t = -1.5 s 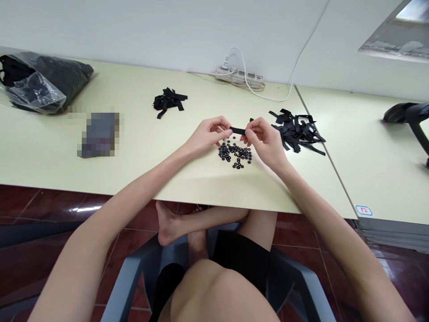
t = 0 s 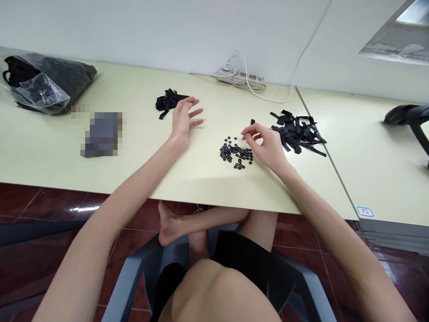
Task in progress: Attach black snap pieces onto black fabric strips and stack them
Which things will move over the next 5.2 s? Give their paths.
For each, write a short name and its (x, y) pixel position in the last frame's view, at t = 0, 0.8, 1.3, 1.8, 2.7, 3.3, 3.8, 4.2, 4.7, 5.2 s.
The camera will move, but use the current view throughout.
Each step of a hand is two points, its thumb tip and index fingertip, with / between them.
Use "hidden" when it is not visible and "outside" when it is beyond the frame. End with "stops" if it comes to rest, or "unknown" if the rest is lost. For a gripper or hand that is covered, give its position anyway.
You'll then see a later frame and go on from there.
black fabric strip: (253, 123) (253, 124) (253, 126) (251, 129) (235, 138) (238, 131) (238, 134) (226, 126) stops
left hand: (194, 100)/(194, 100) (210, 117)/(215, 117) (212, 120)/(218, 120) (214, 122)/(219, 122) (233, 140)/(234, 135) (231, 131)/(230, 127) (232, 133)/(231, 135) (224, 126)/(224, 128) stops
right hand: (248, 136)/(243, 137) (251, 137)/(245, 133) (253, 137)/(247, 134) (254, 137)/(247, 137) (238, 143)/(240, 138) (248, 134)/(248, 130) (250, 132)/(248, 129) (244, 146)/(239, 145) (238, 151)/(238, 153) (241, 142)/(240, 144)

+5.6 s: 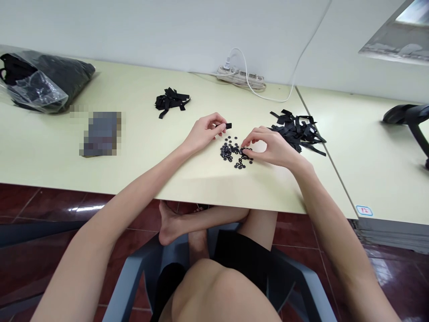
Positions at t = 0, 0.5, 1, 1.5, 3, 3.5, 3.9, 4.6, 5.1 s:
black fabric strip: (228, 126) (229, 127) (237, 133) (239, 135) (236, 137) (234, 138) (233, 135) (235, 137) (237, 141)
small black snap piece: (242, 148) (239, 150) (239, 139) (239, 138) hidden hidden hidden hidden hidden
small black snap piece: hidden hidden hidden hidden hidden hidden (235, 148) (247, 133) (242, 138)
left hand: (226, 126)/(226, 128) (228, 128)/(227, 129) (238, 134)/(236, 136) (239, 138)/(239, 139) (238, 140)/(238, 139) (230, 138)/(232, 138) (228, 136)/(231, 136) (231, 137)/(234, 139) (236, 138)/(238, 140)
right hand: (244, 151)/(244, 151) (238, 151)/(240, 153) (240, 140)/(242, 142) (241, 139)/(243, 142) (241, 138)/(241, 139) (242, 145)/(239, 147) (239, 150)/(235, 151) (248, 134)/(247, 138) (240, 138)/(241, 141)

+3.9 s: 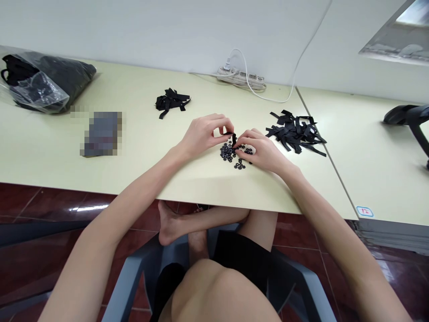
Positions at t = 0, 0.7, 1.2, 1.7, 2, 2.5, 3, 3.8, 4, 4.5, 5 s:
black fabric strip: (233, 135) (235, 137) (237, 141) (238, 139) (238, 140) (242, 141) (240, 143) (235, 135) stops
small black snap piece: (235, 148) (247, 133) (242, 138) (243, 139) (243, 139) hidden hidden hidden hidden hidden hidden
left hand: (228, 136)/(231, 136) (231, 137)/(234, 139) (236, 138)/(238, 140) (237, 138)/(238, 139) (238, 139)/(239, 139) (243, 141)/(241, 139) (243, 146)/(242, 141) (243, 139)/(239, 140) stops
right hand: (239, 150)/(235, 152) (248, 134)/(247, 138) (240, 138)/(241, 141) (242, 137)/(244, 140) (242, 137)/(243, 141) (243, 135)/(245, 150) (243, 140)/(251, 150) (237, 139)/(243, 147) stops

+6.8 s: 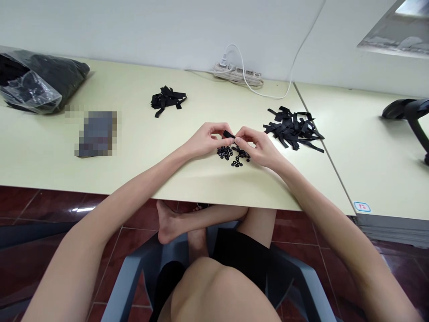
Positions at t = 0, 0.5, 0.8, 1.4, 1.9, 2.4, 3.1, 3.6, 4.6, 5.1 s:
black fabric strip: (231, 136) (234, 132) (236, 132) (237, 133) (239, 134) (238, 133) (236, 129) (234, 131) (193, 91) (175, 95)
left hand: (236, 141)/(232, 142) (241, 139)/(233, 139) (241, 137)/(231, 139) (242, 138)/(231, 140) (241, 134)/(235, 135) (238, 130)/(230, 136) (241, 137)/(235, 134) (240, 131)/(230, 135) (195, 88)/(195, 94) (171, 84)/(169, 82)
right hand: (233, 139)/(238, 146) (236, 136)/(239, 143) (238, 133)/(239, 142) (236, 135)/(240, 142) (242, 128)/(240, 138) (238, 136)/(237, 132) (238, 134)/(240, 133) (234, 135)/(239, 138) (239, 132)/(241, 139) (239, 134)/(240, 140)

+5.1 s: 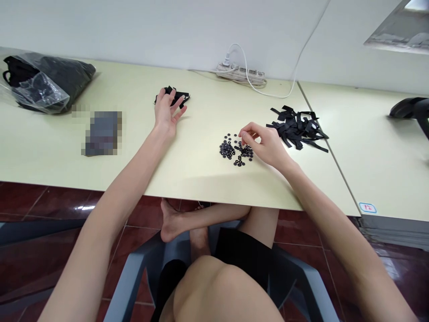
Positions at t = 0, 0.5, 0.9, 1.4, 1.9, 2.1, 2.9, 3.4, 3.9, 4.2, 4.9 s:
black fabric strip: hidden (273, 127) (273, 128) (270, 127) (237, 136) (236, 135) (234, 130) (230, 128) (226, 129) (226, 133) (230, 135)
small black snap piece: hidden hidden hidden hidden hidden hidden hidden hidden hidden (234, 149) (236, 137)
left hand: (174, 84)/(172, 82) (211, 116)/(216, 115) (214, 119)/(220, 119) (213, 120)/(221, 120) (235, 137)/(236, 132) (235, 141)/(236, 137) (234, 131)/(228, 129) (231, 121)/(222, 121) (230, 121)/(222, 122) (233, 125)/(225, 124) (236, 131)/(228, 129)
right hand: (241, 133)/(242, 140) (274, 127)/(271, 123) (276, 128)/(273, 130) (274, 124)/(274, 129) (237, 139)/(241, 142) (237, 140)/(238, 142) (239, 138)/(239, 140) (238, 143)/(236, 146) (238, 151)/(233, 152) (236, 151)/(235, 153) (237, 140)/(238, 140)

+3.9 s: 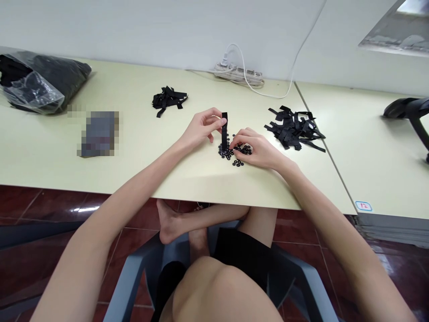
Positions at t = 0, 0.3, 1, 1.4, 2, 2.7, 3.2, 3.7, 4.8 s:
black fabric strip: (225, 130) (224, 133) (229, 135) (233, 138) (236, 138) (236, 138) (237, 135) stops
small black snap piece: hidden (233, 149) (234, 137) (234, 139) hidden hidden hidden hidden hidden
left hand: (229, 121)/(221, 122) (232, 126)/(224, 125) (235, 131)/(227, 130) (239, 132)/(231, 132) (241, 135)/(235, 135) (241, 134)/(240, 132) (242, 134)/(235, 134) stops
right hand: (237, 151)/(232, 152) (235, 151)/(234, 153) (236, 140)/(237, 140) (235, 139)/(237, 141) (236, 137)/(241, 139) (239, 134)/(240, 135) (236, 134)/(244, 138) (239, 133)/(242, 137) (237, 135)/(240, 138)

